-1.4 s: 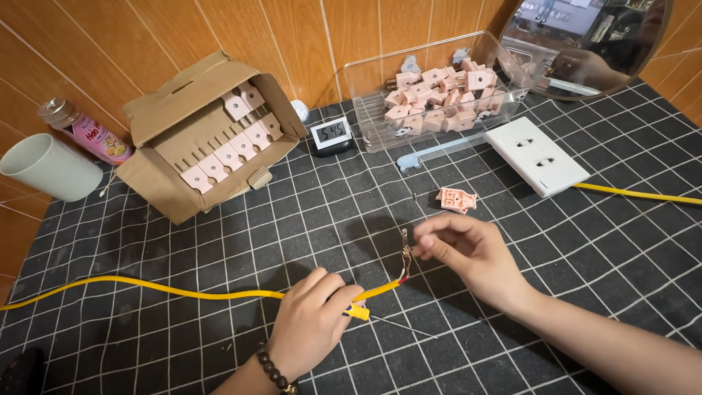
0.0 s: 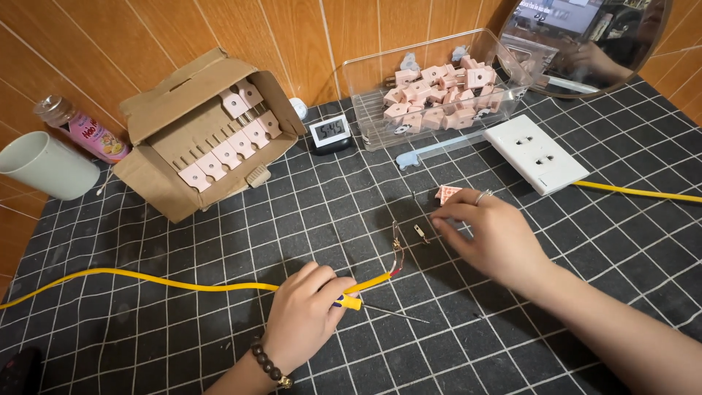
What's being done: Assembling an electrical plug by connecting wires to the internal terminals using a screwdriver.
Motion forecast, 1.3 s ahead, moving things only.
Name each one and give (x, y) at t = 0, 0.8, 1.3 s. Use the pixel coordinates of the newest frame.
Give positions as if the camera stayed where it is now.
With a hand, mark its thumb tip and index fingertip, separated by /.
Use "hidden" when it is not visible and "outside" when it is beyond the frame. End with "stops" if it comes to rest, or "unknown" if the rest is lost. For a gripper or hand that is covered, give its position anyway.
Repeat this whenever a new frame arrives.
right hand: (437, 224)/(434, 216) (424, 240)/(422, 236) (427, 229)/(414, 232)

